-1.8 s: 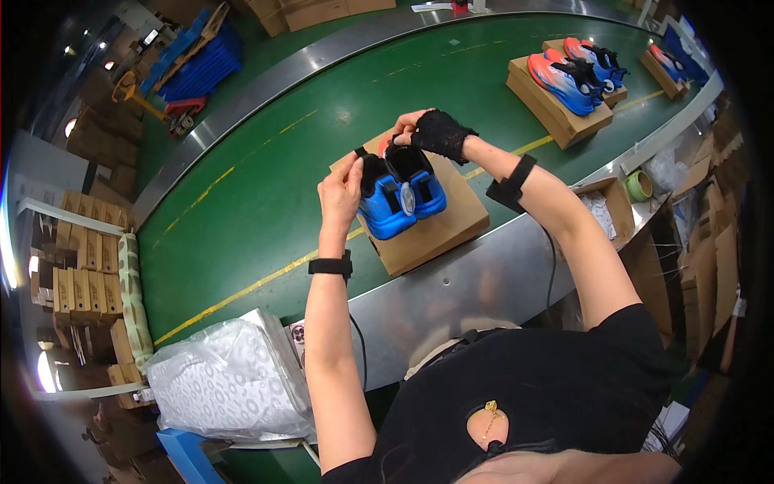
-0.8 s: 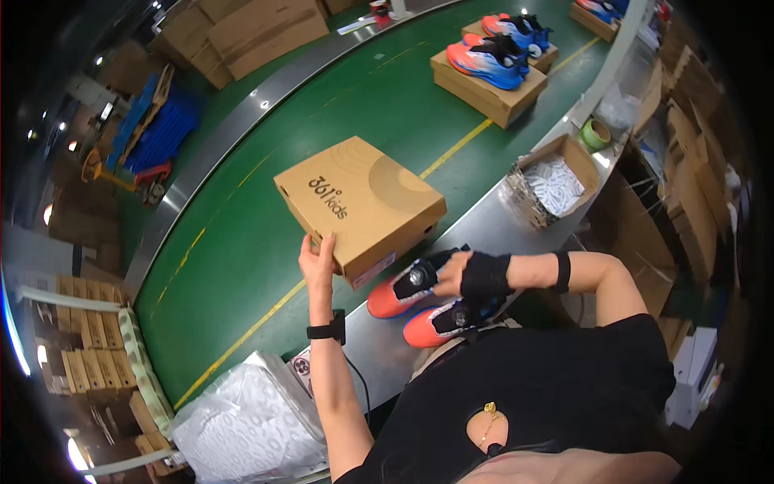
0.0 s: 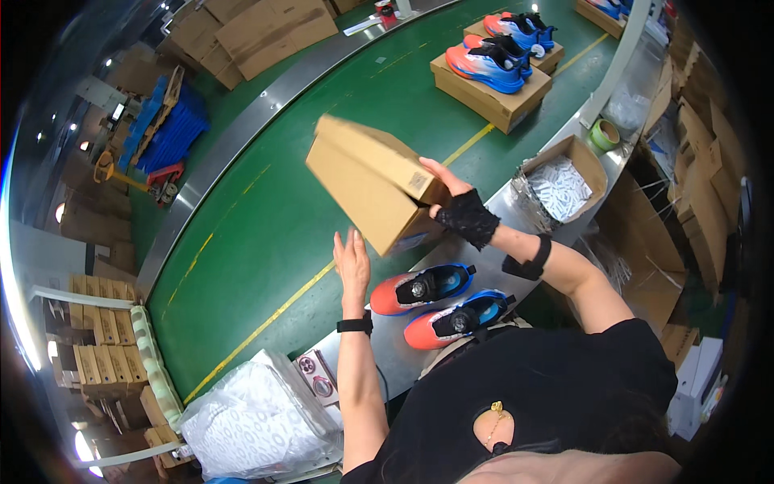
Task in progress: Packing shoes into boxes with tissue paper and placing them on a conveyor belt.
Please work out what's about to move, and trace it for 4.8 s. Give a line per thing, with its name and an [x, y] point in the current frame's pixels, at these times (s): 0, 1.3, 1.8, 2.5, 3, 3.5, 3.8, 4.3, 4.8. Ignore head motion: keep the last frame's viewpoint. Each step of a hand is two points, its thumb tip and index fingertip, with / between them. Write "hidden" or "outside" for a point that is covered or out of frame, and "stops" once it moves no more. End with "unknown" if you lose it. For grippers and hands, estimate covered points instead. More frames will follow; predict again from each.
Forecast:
brown 361 kids shoebox: [375, 185] [384, 182] [374, 200] [378, 207] [378, 207] [364, 219] [357, 227] [349, 241] [349, 241]
small white desiccant packet: hidden hidden hidden hidden [381, 211] [355, 247] stops
left hand: [361, 233]/[346, 218] [380, 229]/[365, 214] [352, 256]/[327, 241] [372, 281]/[366, 279] [285, 411]/[272, 416] [228, 435]/[237, 435] [228, 402]/[234, 408] [240, 439]/[249, 434] [236, 463]/[229, 455]
right hand: [437, 208]/[427, 158] [436, 189]/[428, 168] [477, 141]/[472, 127] [553, 189]/[553, 188] [415, 223]/[389, 199] [398, 291]/[368, 287] [384, 296]/[358, 287] [352, 351]/[324, 337] [288, 414]/[286, 404]

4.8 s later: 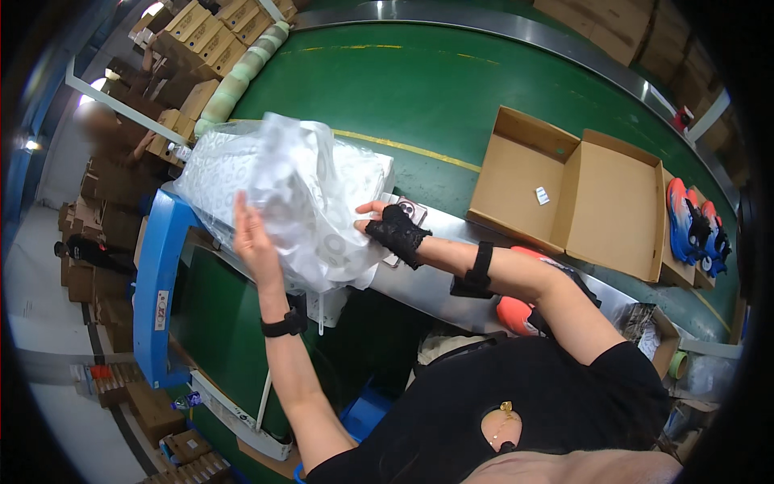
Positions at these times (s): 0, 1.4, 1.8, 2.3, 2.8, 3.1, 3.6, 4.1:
blue and coral sneaker: [520, 317] [520, 317] [535, 324] [560, 237] [510, 227] [535, 225] [524, 201] [511, 178]
white patterned tissue sheet: [308, 200] [600, 200] [606, 210] [614, 198] [570, 158] [557, 156] [577, 170] [584, 178]
left hand: [250, 210]/[252, 196] [457, 151]/[442, 162] [492, 185]/[487, 192] [499, 171]/[492, 162] [538, 174]/[535, 154] [541, 192]/[548, 171] [510, 194]/[504, 158] [504, 202]/[494, 152]
right hand: [358, 227]/[359, 217] [683, 271]/[695, 259] [543, 352]/[557, 310] [602, 257]/[609, 234] [511, 186]/[520, 181] [567, 211]/[571, 194] [601, 206]/[611, 207] [604, 227]/[600, 236]

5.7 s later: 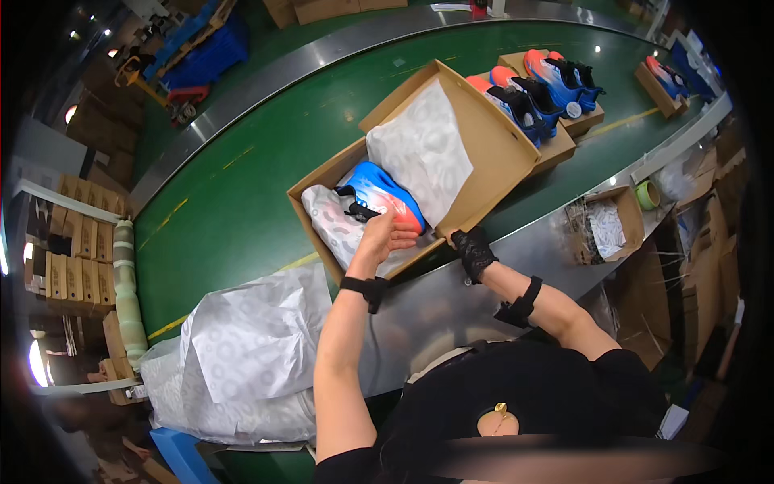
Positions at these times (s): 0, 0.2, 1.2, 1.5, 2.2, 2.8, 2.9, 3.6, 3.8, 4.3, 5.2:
blue and coral sneaker: [387, 198] [404, 183] hidden hidden hidden hidden hidden hidden hidden hidden hidden
brown 361 kids shoebox: [399, 188] [397, 188] [402, 189] [429, 233] [451, 246] [444, 340] [430, 372] outside outside outside hidden
white patterned tissue sheet: [258, 336] [258, 336] [258, 336] [258, 336] [258, 336] [258, 336] [258, 336] [258, 336] [257, 343] [232, 294] [310, 240]
left hand: [395, 207]/[405, 219] [353, 216]/[368, 214] [359, 229]/[364, 232] [382, 272]/[385, 269] [424, 311]/[417, 303] [429, 418]/[430, 397] [433, 451]/[432, 431] outside outside/[324, 477] [263, 408]/[250, 417] [279, 379]/[235, 364]
right hand: [450, 235]/[450, 232] [465, 222]/[465, 200] [468, 233]/[449, 209] [477, 269]/[469, 247] [452, 319]/[444, 291] [532, 361]/[517, 329] [527, 385]/[506, 355] [310, 395]/[271, 378] [298, 375]/[259, 358] [323, 235]/[301, 220] [421, 293]/[394, 284]

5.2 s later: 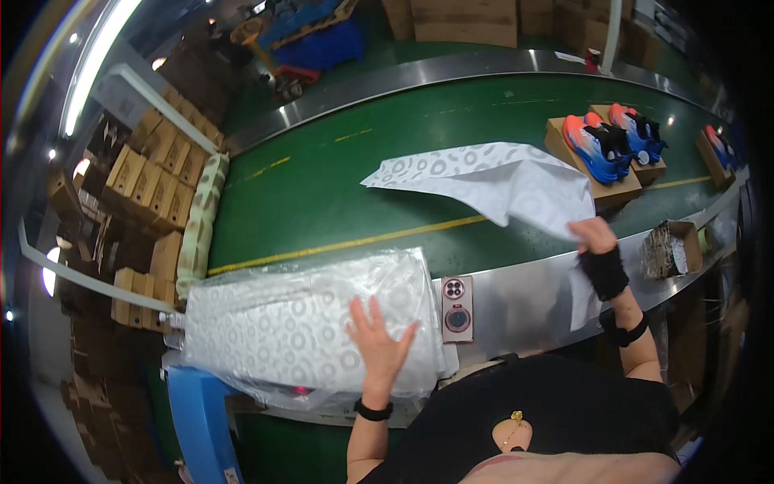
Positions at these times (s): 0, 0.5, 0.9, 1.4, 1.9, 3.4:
white patterned tissue sheet: [508, 188] [502, 241] [485, 239] [479, 212] [494, 199] [420, 184]
pair of blue and coral sneakers: [597, 148] [597, 148] [597, 148] [586, 204] [588, 288] [588, 288]
brown 361 kids shoebox: [595, 175] [595, 175] [595, 175] [595, 175] [575, 164] [494, 185]
left hand: [418, 327]/[376, 300] [542, 287]/[548, 280] [510, 262]/[500, 258] [510, 249]/[494, 241] [530, 232]/[517, 217] [463, 216]/[450, 227]
right hand: [585, 243]/[574, 229] [596, 289]/[594, 275] [610, 184]/[612, 161] [623, 239]/[624, 224] [597, 221]/[593, 202] [574, 191]/[570, 192]

